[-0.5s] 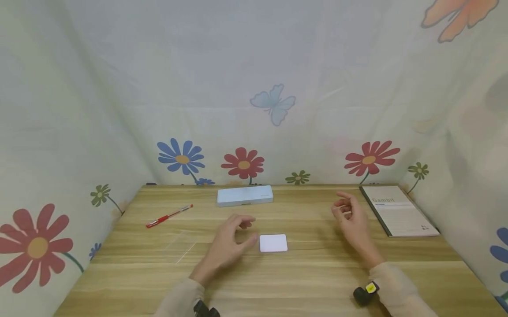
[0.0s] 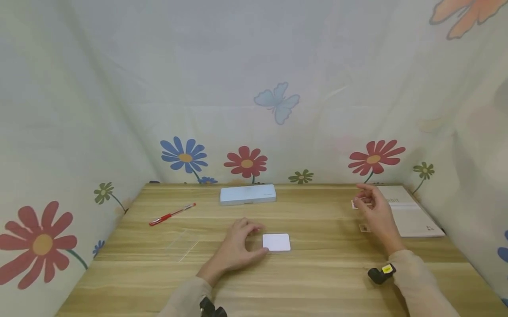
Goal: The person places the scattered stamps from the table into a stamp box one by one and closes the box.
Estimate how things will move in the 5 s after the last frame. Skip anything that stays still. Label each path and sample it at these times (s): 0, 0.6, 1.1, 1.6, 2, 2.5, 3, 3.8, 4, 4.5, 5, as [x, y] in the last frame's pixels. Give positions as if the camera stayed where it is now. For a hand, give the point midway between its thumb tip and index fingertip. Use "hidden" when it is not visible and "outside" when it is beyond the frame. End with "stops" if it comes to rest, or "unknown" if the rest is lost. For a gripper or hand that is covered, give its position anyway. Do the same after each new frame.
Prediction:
white stamp with red picture: [355, 203] [355, 203] [356, 204] [355, 205] [357, 206] [351, 202] [338, 198] [296, 219] [286, 223] [275, 234] [272, 241]
right hand: [348, 190] [349, 197] [350, 201] [348, 203] [350, 205] [344, 198] [331, 193] [291, 215] [281, 219] [270, 229] [266, 235]

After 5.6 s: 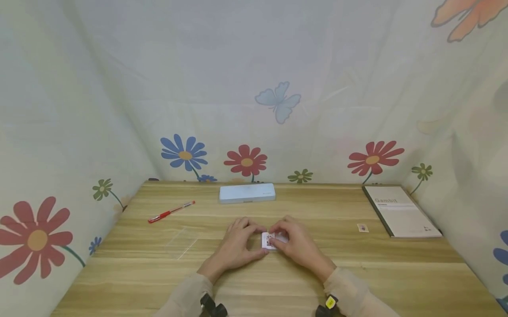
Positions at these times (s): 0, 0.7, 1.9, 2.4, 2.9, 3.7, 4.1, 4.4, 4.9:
right hand: [265, 235] [265, 234] [316, 192] [349, 197] [353, 217] [354, 225] stops

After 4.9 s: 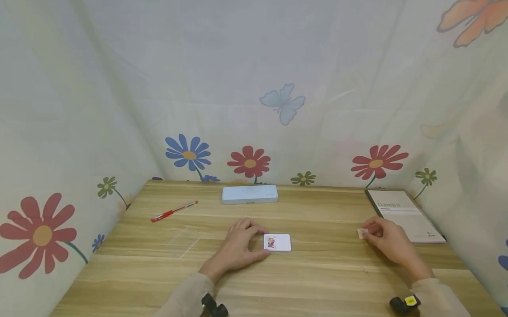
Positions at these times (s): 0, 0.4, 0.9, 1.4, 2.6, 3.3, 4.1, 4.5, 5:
small tan stamp: [363, 233] [353, 219] [332, 214] [305, 223] [285, 240] stops
right hand: [355, 229] [346, 217] [326, 212] [300, 220] [279, 236] [279, 238] [286, 230] [282, 240] [282, 240]

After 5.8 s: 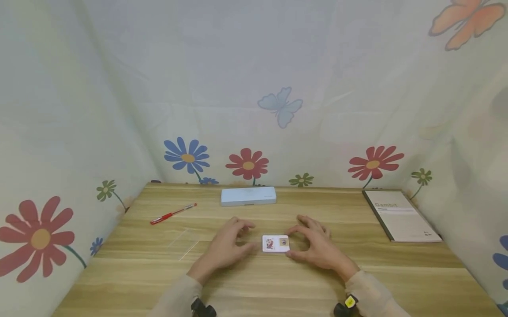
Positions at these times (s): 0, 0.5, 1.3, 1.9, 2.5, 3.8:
clear plastic box lid: [183, 245] [183, 245] [185, 246] [216, 242] [264, 236] [275, 243]
left hand: [251, 233] [189, 233] [180, 245] [209, 236] [254, 234] [265, 238]

